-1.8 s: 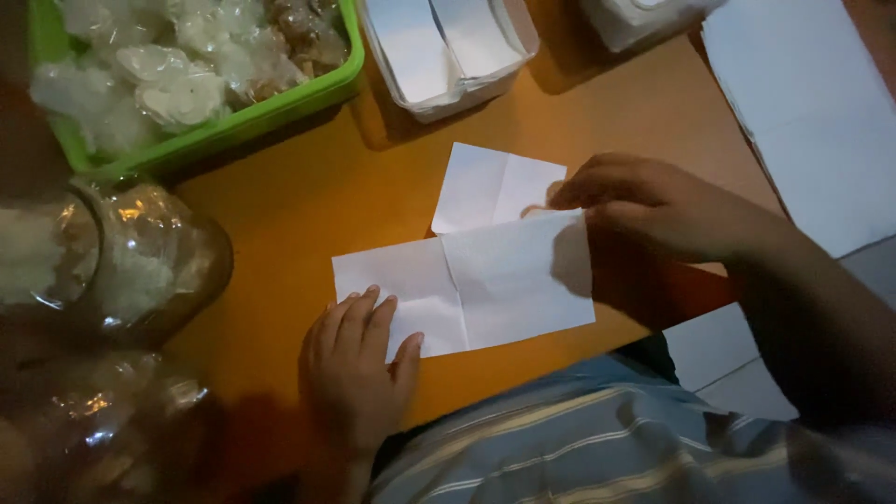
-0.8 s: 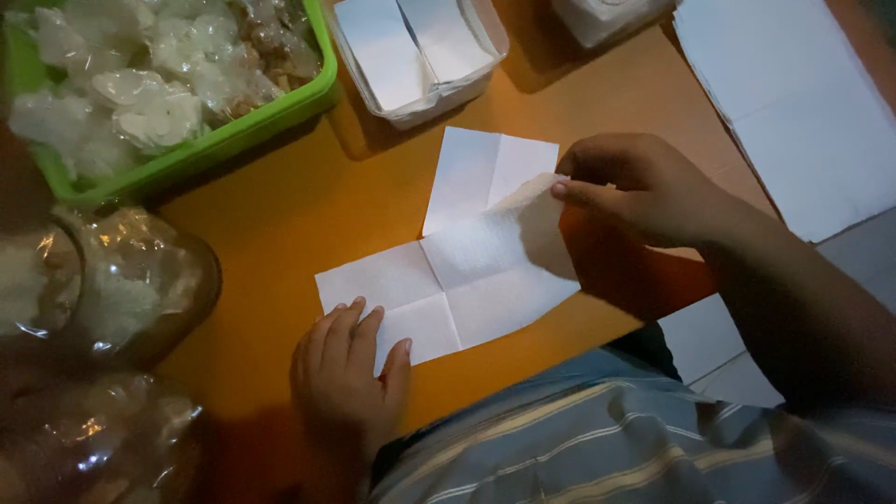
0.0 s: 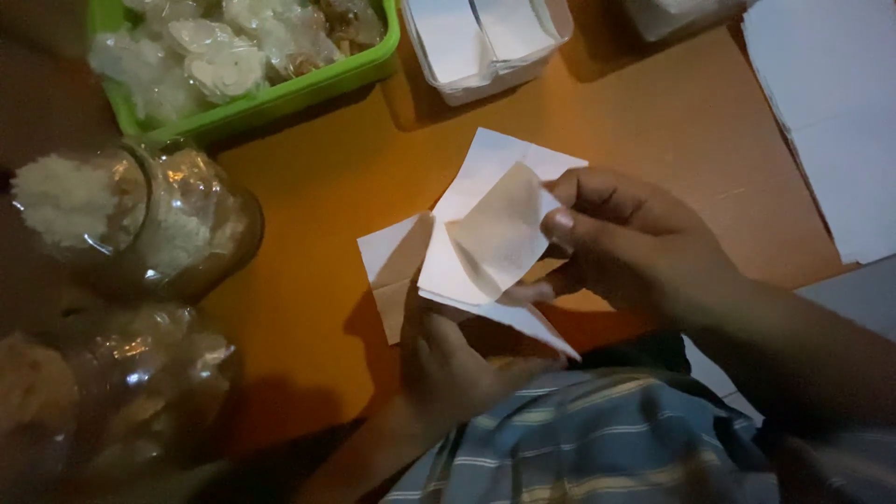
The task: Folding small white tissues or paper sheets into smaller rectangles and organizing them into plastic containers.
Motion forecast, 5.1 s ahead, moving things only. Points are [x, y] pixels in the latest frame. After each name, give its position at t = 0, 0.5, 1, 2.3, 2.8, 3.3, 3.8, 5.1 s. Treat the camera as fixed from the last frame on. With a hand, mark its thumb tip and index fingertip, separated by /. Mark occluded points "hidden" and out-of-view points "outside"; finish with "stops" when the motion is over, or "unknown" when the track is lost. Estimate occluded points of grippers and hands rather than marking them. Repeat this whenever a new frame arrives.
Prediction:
white tissue sheet: [437, 280] [429, 276] [436, 276] [456, 294] [456, 302] [459, 302] [462, 305] [474, 292]
white tissue sheet with small tear: [498, 213] [508, 208] [531, 205] [514, 218] [511, 237] [514, 240] [549, 243] [864, 166]
left hand: [564, 361]/[473, 283] [500, 307]/[471, 272] [476, 308]/[459, 300] [448, 351]/[442, 318] [442, 364]/[437, 344] [439, 359]/[441, 334] [438, 349]/[430, 317] [461, 334]/[454, 283]
right hand: [556, 224]/[551, 233] [544, 259]/[541, 254] [615, 210]/[609, 206] [558, 262]/[571, 167] [517, 279]/[524, 269] [524, 268]/[529, 271] [564, 229]/[572, 237] outside

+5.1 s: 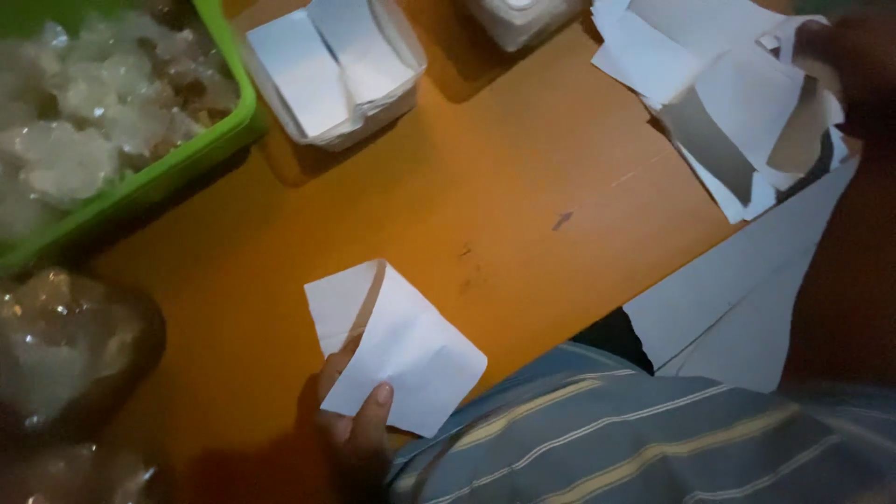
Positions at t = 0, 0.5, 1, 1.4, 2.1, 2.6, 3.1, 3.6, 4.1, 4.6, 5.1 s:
white tissue sheet: [396, 344] [403, 340] [404, 337] [411, 332] [412, 296] [403, 310] [391, 313] [387, 308] [392, 308] [386, 299] [374, 279]
white tissue sheet with small tear: [749, 112] [747, 124] [731, 126] [690, 95] [690, 95] [690, 95] [690, 95] [690, 95] hidden hidden hidden
left hand: [389, 396]/[376, 338] [399, 377]/[394, 337] [400, 369]/[392, 336] [425, 386]/[407, 338] [507, 376]/[456, 302] [423, 359]/[373, 295] [400, 364]/[334, 301] [403, 343]/[352, 285] [336, 351]/[272, 299] [326, 307]/[289, 267] [294, 298]/[260, 280]
right hand: [844, 91]/[835, 63] [774, 68]/[781, 78] [791, 86]/[826, 66] [821, 128]/[894, 81] [509, 380]/[502, 346] [471, 339]/[443, 267] [462, 319]/[426, 234] [420, 339]/[392, 264] [467, 283]/[440, 199] [424, 218]/[407, 194] [407, 209]/[417, 201]

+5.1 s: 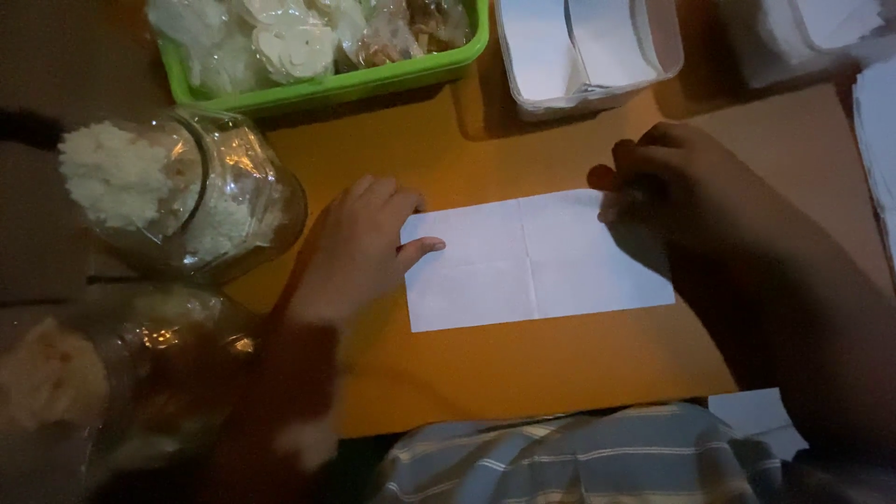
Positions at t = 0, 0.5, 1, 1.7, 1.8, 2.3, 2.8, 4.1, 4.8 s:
white tissue sheet: [529, 260] [531, 257] [532, 228] [531, 238] [530, 239] [540, 239] [535, 236] [532, 242] [493, 255]
left hand: [437, 245]/[416, 216] [433, 236]/[430, 205] [421, 215]/[424, 215] [440, 266]/[438, 258] [458, 268]/[443, 253] [524, 282]/[519, 207] [523, 287]/[508, 203] [440, 248]/[427, 234] [465, 239]/[457, 205]
right hand: [600, 207]/[615, 204] [615, 219]/[619, 209] [651, 186]/[648, 151] [636, 251]/[628, 223] [635, 232]/[622, 209] [518, 305]/[522, 206] [531, 303]/[539, 205] [605, 250]/[578, 225] [545, 287]/[516, 252]

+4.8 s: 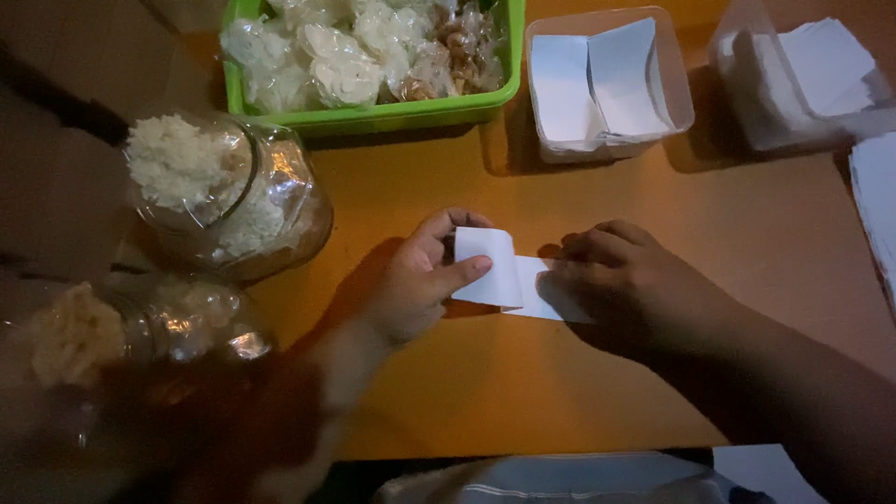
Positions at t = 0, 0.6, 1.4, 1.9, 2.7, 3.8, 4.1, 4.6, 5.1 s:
white tissue sheet: [512, 280] [565, 288] [578, 276] [574, 280] [570, 284] [554, 297] [582, 274] [626, 131] [648, 74]
left hand: [487, 261]/[481, 230] [493, 292]/[494, 270] [512, 296]/[503, 275] [514, 319]/[504, 275] [512, 344]/[508, 275] [519, 284]/[513, 271] [526, 275]/[518, 264] [615, 68]/[615, 68] outside
right hand: [560, 317]/[535, 279] [563, 326]/[548, 253] [532, 341]/[515, 293] [535, 370]/[507, 303] [539, 376]/[509, 313] [562, 306]/[562, 268] [593, 261]/[602, 237] [676, 175]/[694, 155] [692, 102]/[718, 86]

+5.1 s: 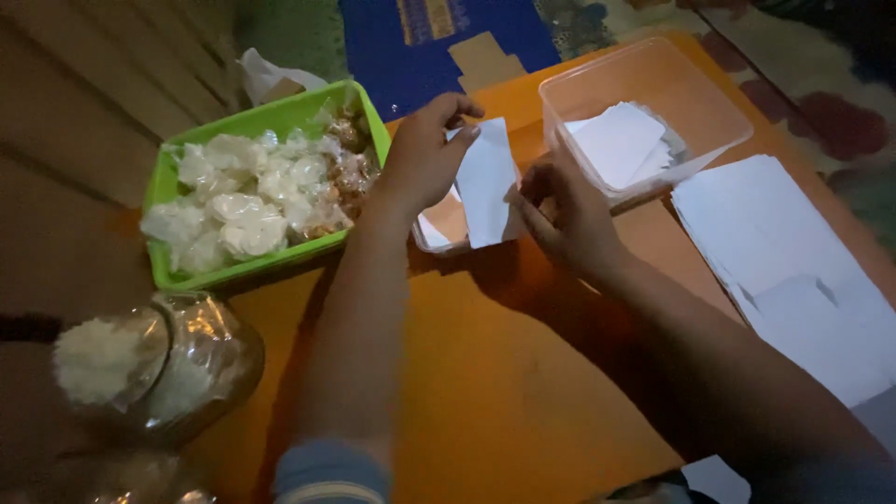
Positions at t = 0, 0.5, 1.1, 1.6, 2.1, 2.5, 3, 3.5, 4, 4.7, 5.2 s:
white tissue sheet with small tear: [787, 280] [787, 280] [787, 280] [787, 280] [787, 280] [787, 280] [787, 280] [787, 280] [794, 267] [764, 283] [507, 345]
left hand: [475, 124]/[482, 113] [466, 133]/[465, 117] [469, 135]/[469, 118] [471, 156]/[473, 134] [474, 182]/[475, 165] [485, 188]/[482, 164] [632, 243]/[643, 213] [733, 280]/[745, 259] [753, 293]/[758, 260] [629, 258]/[654, 249] [413, 375]/[410, 372]
right hand: [520, 199]/[531, 187] [495, 215]/[514, 183] [516, 195]/[511, 187] [516, 210]/[507, 195] [501, 221]/[509, 216] [498, 223]/[510, 219] [651, 299]/[629, 259] [856, 381]/[869, 352] [855, 388]/[843, 363] outside [622, 309]/[613, 300]

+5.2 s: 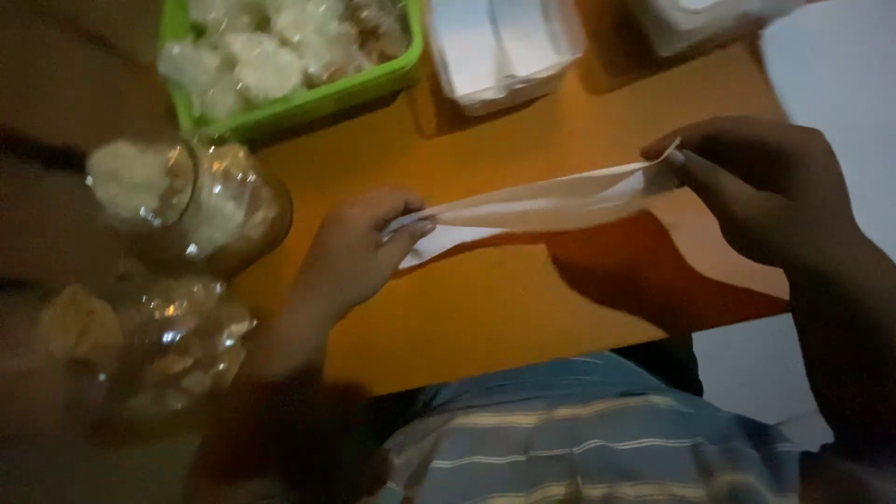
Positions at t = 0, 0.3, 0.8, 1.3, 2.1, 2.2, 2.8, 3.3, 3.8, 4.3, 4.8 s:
white tissue sheet with small tear: [532, 204] [471, 247] [470, 239] [469, 234] [476, 240] [477, 239] [474, 239] [480, 244] [478, 177] [463, 200] [476, 212]
left hand: [431, 224]/[428, 222] [385, 242]/[383, 223] [380, 233]/[383, 215] [379, 226]/[380, 210] [465, 274]/[442, 204] [451, 274]/[431, 203] [382, 245]/[373, 231] [381, 241]/[376, 214] [328, 215]/[337, 223] [385, 265]/[381, 256] [376, 214]/[360, 194]
right hand: [670, 158]/[661, 151] [568, 157]/[561, 161] [533, 165]/[527, 169] [541, 187]/[550, 206] [499, 267]/[484, 190] [512, 258]/[501, 179] [517, 183]/[530, 182] [562, 170]/[550, 123] [630, 135]/[629, 127] [568, 227]/[572, 216] [541, 128]/[556, 109]

